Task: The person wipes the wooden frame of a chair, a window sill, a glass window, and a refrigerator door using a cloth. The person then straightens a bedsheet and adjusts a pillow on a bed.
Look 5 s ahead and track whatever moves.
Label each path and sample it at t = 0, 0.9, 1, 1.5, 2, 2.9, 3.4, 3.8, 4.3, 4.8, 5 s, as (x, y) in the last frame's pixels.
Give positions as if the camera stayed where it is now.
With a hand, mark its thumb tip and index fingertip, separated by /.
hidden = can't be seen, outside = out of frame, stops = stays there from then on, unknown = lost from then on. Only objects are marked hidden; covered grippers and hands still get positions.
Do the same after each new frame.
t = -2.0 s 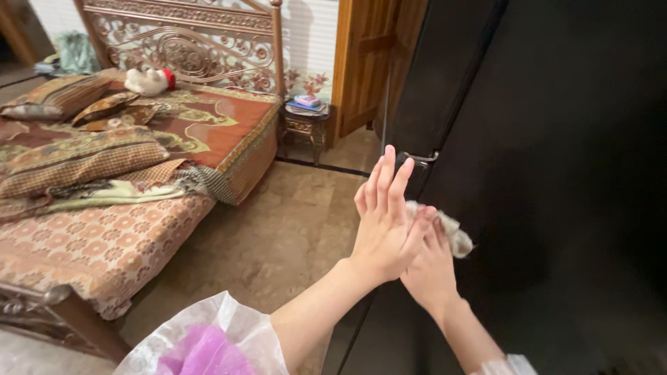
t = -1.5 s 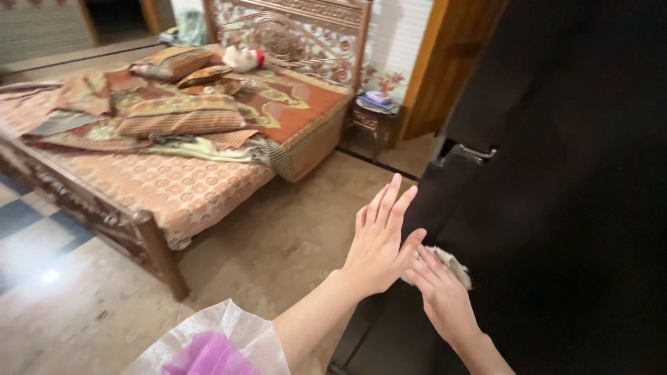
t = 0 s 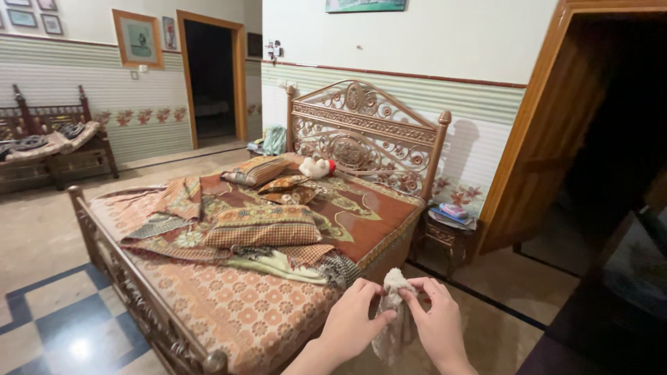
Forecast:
small off-white cleaning cloth: (394, 310) (422, 225) (419, 221) (392, 212) (378, 211) (356, 215) stops
brown patterned bedsheet: (281, 214) (281, 214) (281, 214) (281, 214) (281, 214) (281, 214) (281, 214) (281, 214) (281, 214) (281, 214) (243, 201)
left hand: (393, 315)/(381, 295) (416, 210)/(415, 210) (412, 206)/(410, 206) (383, 194)/(383, 194) (368, 196)/(369, 197) (351, 210)/(351, 209) (309, 238)/(309, 237) (289, 257)/(287, 256) (288, 262)/(287, 262) (283, 273)/(283, 273) (280, 275)/(281, 275)
right hand: (403, 290)/(407, 284) (432, 208)/(433, 209) (427, 206)/(427, 208) (401, 203)/(401, 207) (386, 200)/(385, 204) (361, 213)/(361, 210) (326, 238)/(325, 239) (315, 268)/(314, 269) (316, 279)/(317, 281) (301, 283)/(299, 281) (299, 285)/(296, 283)

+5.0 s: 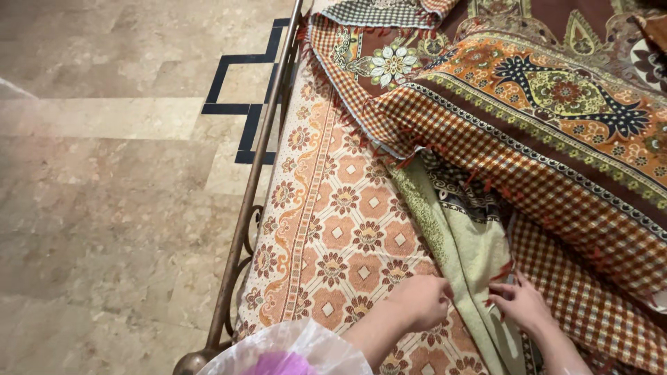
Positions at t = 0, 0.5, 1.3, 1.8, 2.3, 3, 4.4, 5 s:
brown patterned bedsheet: (542, 31) (593, 15) (533, 295) outside outside outside outside outside
left hand: (441, 303)/(449, 298) (424, 325)/(433, 315) outside outside outside outside outside outside
right hand: (491, 296)/(491, 283) (533, 277)/(559, 275) outside outside outside outside outside outside

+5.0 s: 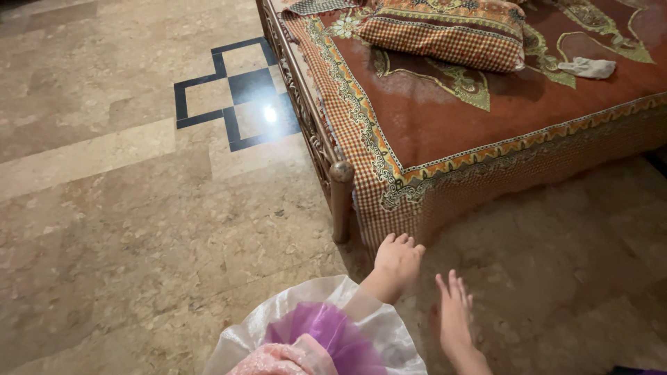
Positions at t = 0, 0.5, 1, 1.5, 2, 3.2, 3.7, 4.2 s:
orange patterned pillow with checkered edge: (443, 31) (443, 31) (443, 31) (443, 31) (443, 31) (443, 31) (442, 45) (448, 36)
left hand: (410, 275)/(416, 253) (451, 256)/(469, 218) (511, 192)/(522, 159) (585, 131)/(595, 101) (567, 76)/(570, 53) (487, 44)/(481, 41) (486, 68)/(476, 67) (496, 71)/(479, 66)
right hand: (438, 307)/(439, 275) (484, 271)/(506, 230) (554, 204)/(586, 163) (611, 157)/(642, 122) (581, 105)/(600, 75) (511, 71)/(511, 70) (476, 89)/(476, 94) (481, 72)/(482, 78)

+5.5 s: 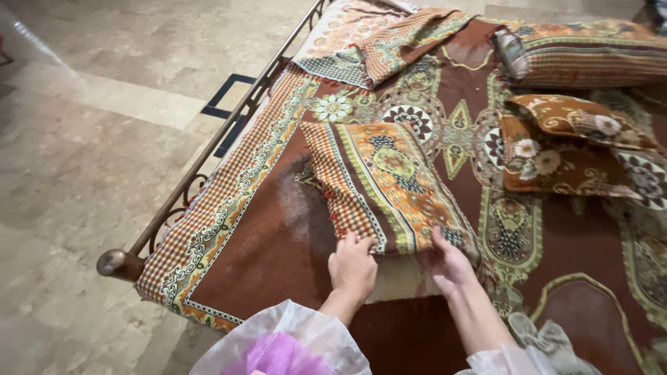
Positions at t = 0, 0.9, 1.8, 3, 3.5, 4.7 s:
orange patterned pillow with checkered edge: (388, 198) (458, 223) (656, 252) outside outside outside
left hand: (369, 254)/(375, 246) (454, 250)/(417, 243) outside/(635, 273) outside outside outside
right hand: (436, 229)/(422, 233) (548, 214)/(533, 209) outside outside outside outside

